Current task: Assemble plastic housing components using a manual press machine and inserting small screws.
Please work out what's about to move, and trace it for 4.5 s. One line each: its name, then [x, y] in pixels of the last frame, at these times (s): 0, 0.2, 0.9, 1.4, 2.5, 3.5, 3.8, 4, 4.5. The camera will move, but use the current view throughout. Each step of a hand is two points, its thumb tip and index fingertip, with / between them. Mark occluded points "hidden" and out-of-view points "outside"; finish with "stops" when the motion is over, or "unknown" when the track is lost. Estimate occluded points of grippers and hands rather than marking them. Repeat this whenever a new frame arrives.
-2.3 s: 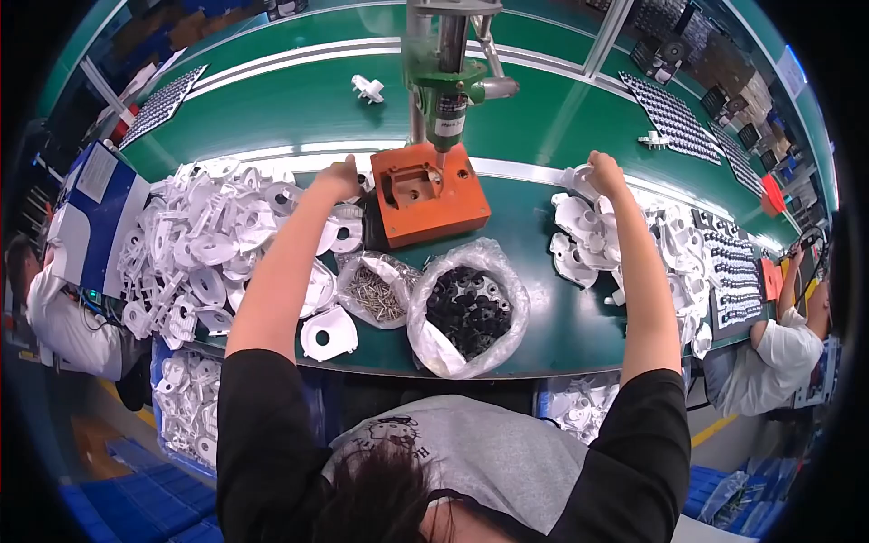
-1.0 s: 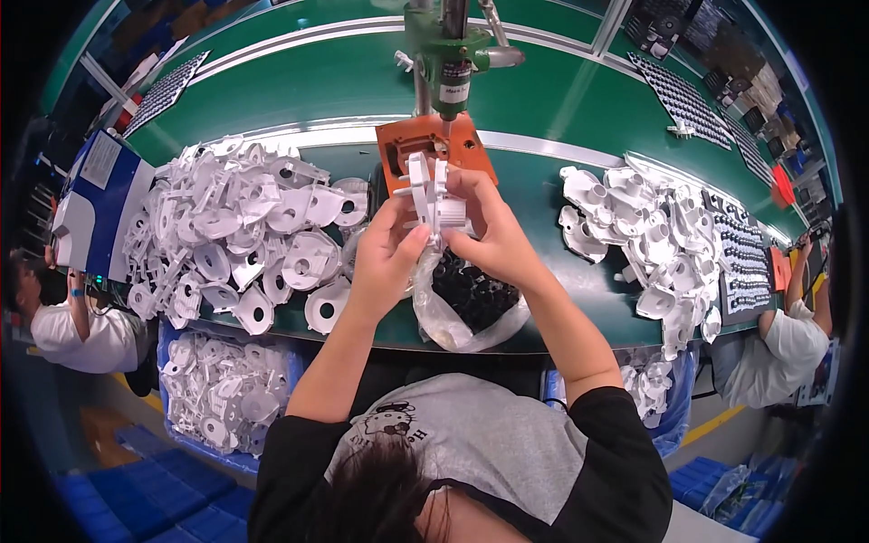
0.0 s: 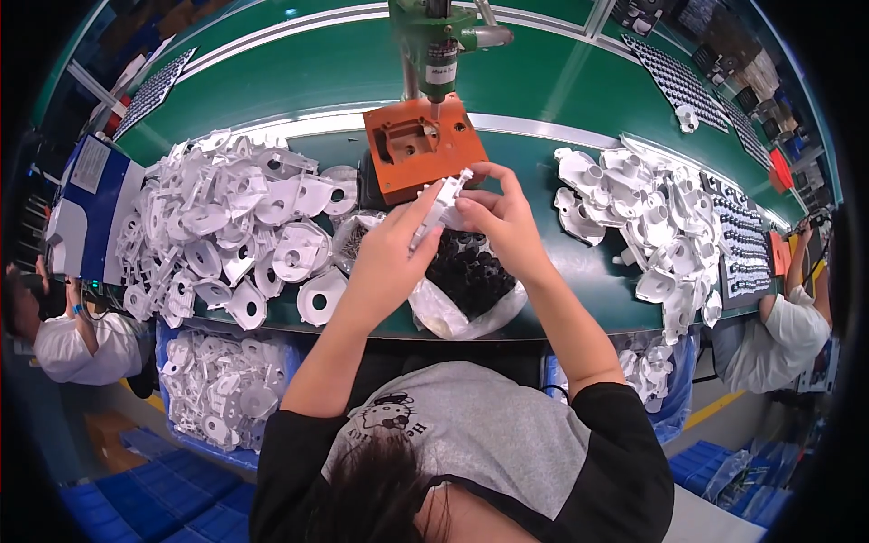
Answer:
white plastic housing with tube: [447, 204] [421, 167] [426, 136] [400, 129] [369, 153] [367, 140] [359, 140] stops
white plastic cover plate: [429, 217] [399, 184] hidden hidden hidden hidden hidden hidden hidden
small black plastic piece: hidden hidden hidden [489, 153] [436, 130] stops
left hand: [438, 234]/[437, 185] [387, 161]/[382, 147] [397, 117]/[398, 102] [408, 156]/[413, 145] [410, 161]/[410, 155] [415, 166]/[411, 154] [415, 167]/[408, 155] [415, 165]/[409, 153] [420, 170]/[413, 152]
right hand: [459, 202]/[468, 170] [495, 200]/[491, 175] [486, 239]/[482, 230] [492, 161]/[490, 149] [429, 217]/[430, 212] [442, 120]/[448, 115] [438, 120]/[444, 118] [438, 122]/[446, 118] [443, 142]/[442, 131]

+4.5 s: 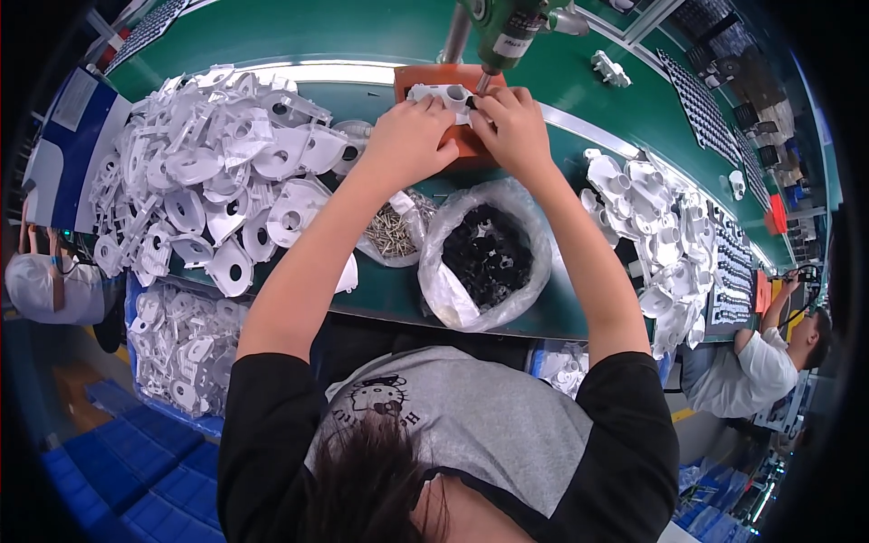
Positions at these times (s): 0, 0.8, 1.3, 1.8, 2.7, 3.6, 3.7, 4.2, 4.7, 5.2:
white plastic housing with tube: [451, 102] [458, 87] [467, 89] [499, 106] [458, 26] stops
white plastic housing with tube: hidden hidden [608, 161] [603, 165] [598, 168] [487, 159] [467, 165] [446, 173] [446, 192] [465, 212]
white plastic cover plate: hidden hidden hidden hidden hidden [456, 161] [447, 162] [436, 167] [432, 180] [458, 220]
metal press lever with red grip: hidden outside [617, 124] [616, 19] [594, 6] [594, 6] [594, 6] [594, 6] hidden hidden
left hand: [449, 141]/[444, 120] [457, 163]/[451, 122] [458, 158]/[450, 115] [453, 124]/[431, 92] [354, 89]/[345, 56] [423, 119]/[438, 89] [421, 123]/[439, 96] [429, 154]/[430, 118] [433, 175]/[428, 133] [438, 222]/[447, 191]

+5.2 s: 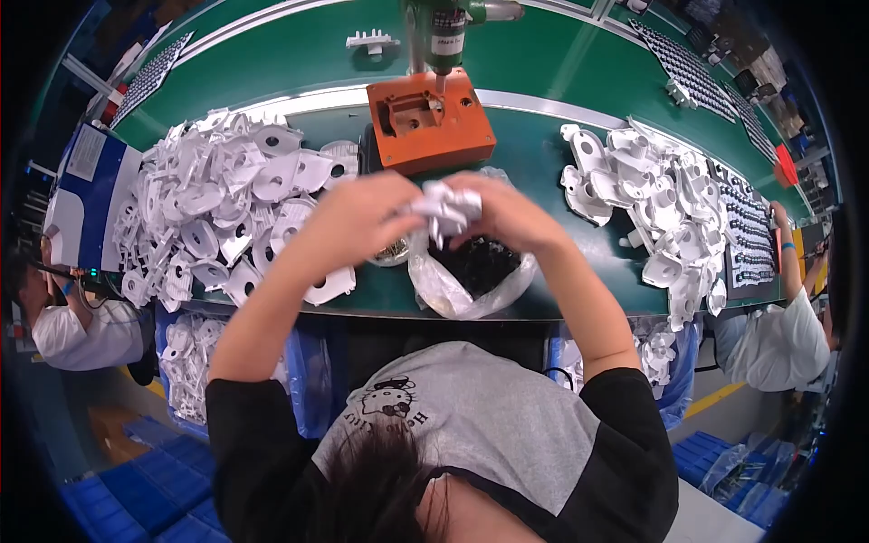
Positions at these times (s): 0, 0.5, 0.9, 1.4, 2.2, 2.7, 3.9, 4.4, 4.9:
white plastic housing with tube: [448, 208] [433, 108] [430, 105] [424, 110] [405, 109] [409, 112] [396, 111] [392, 104] [393, 92]
small black plastic piece: hidden hidden hidden [479, 149] [444, 107] stops
left hand: [413, 217]/[417, 188] [419, 123]/[422, 115] [427, 122]/[425, 112] [432, 141]/[427, 118] [435, 140]/[427, 119] [415, 134]/[423, 118] [414, 134]/[425, 117] [420, 136]/[425, 116] [448, 157]/[430, 122]
right hand: [456, 182]/[439, 191] [432, 196]/[431, 188] [458, 226]/[462, 216] [485, 150]/[489, 147] [451, 113]/[447, 100] [437, 177]/[441, 168] [444, 94]/[452, 95] [449, 129]/[447, 106] outside

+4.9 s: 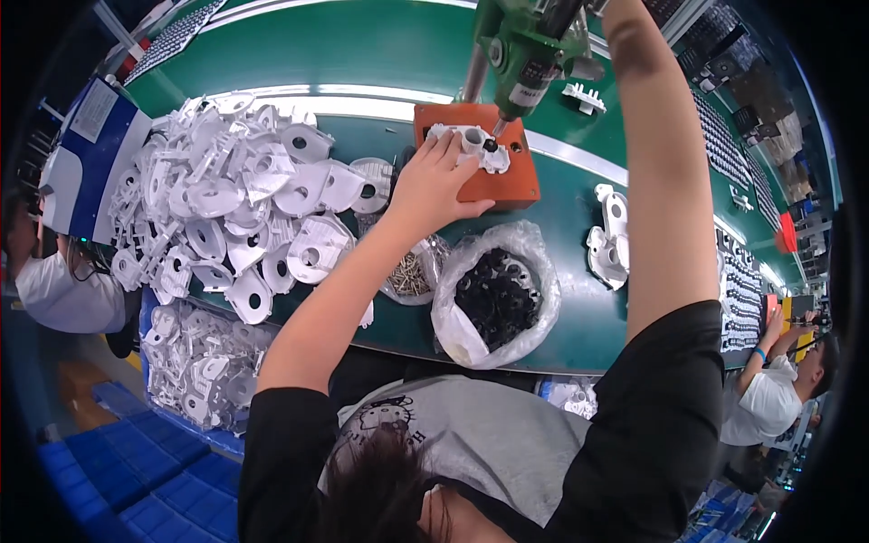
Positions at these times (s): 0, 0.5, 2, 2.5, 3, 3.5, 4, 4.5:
white plastic housing with tube: [474, 147] [505, 134] [479, 34] stops
white plastic housing with tube: [614, 210] [614, 210] [628, 202] [591, 212] [465, 237] [463, 250] [489, 205] [472, 145]
white plastic cover plate: [369, 186] [369, 186] [382, 182] [375, 136] [427, 235] [441, 257] [470, 226] hidden
metal press lever with red grip: [581, 27] [618, 154] [584, 23] [584, 23] [584, 23] [584, 23] hidden hidden
left hand: [484, 199]/[473, 158] [475, 201]/[462, 159] [387, 199]/[391, 149] [391, 140]/[370, 94] [431, 167]/[469, 178] [452, 211]/[466, 210] [443, 183]/[443, 184] [442, 112]/[439, 110]
right hand: outside [665, 296]/[647, 301] [628, 196]/[633, 166] [605, 184]/[589, 169] [445, 283]/[454, 183] [438, 261]/[476, 176] [540, 232]/[537, 188] [501, 286]/[501, 275]

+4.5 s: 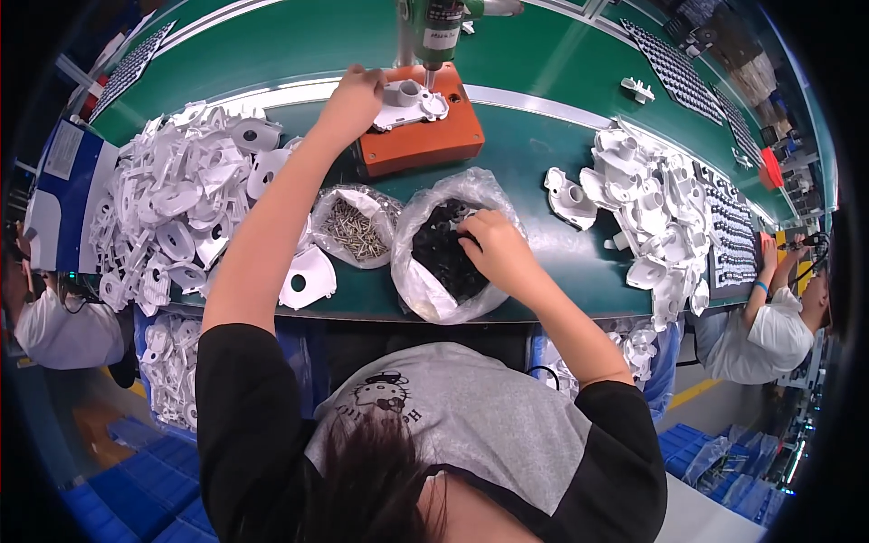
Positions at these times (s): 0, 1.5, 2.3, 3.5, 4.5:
small black plastic piece: hidden [455, 95] [431, 100] stops
plastic bag of black pieces: [456, 248] [456, 248] [456, 248] [480, 269] [477, 266]
left hand: [380, 81]/[378, 81] [396, 129]/[401, 117] [413, 159]/[402, 118] stops
right hand: [465, 239]/[463, 228] [463, 90]/[460, 87] [431, 93]/[439, 73] [461, 191]/[464, 180] [435, 87]/[440, 72]

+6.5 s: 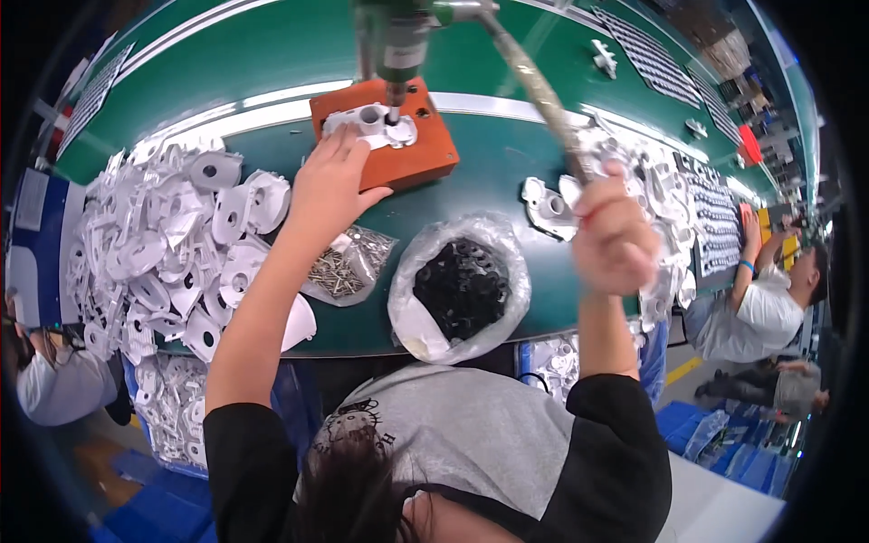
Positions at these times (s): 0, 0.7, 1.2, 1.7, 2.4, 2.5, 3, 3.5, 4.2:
white plastic housing with tube: [371, 126] [396, 123] [353, 116] [290, 97] [315, 67] stops
white plastic housing with tube: hidden hidden hidden hidden [583, 215] [585, 213] [590, 205] [519, 203] [420, 226]
white plastic cover plate: hidden hidden hidden hidden hidden [211, 180] [239, 183] [353, 223] [362, 234]
metal press lever with red grip: [540, 98] outside outside outside outside hidden hidden hidden hidden
left hand: [376, 187]/[358, 145] [375, 127]/[385, 90] [359, 119]/[345, 86] [284, 89]/[280, 84] [258, 195]/[248, 162] [253, 213]/[245, 193] [238, 196]/[238, 178] [328, 261]/[334, 251] [393, 279]/[376, 258]
right hand: [606, 227]/[599, 234] outside [534, 220]/[548, 189] [547, 242]/[563, 215] [589, 227]/[588, 209] [604, 209]/[604, 200] [618, 193]/[614, 182] [553, 221]/[536, 166] [456, 223]/[452, 209]

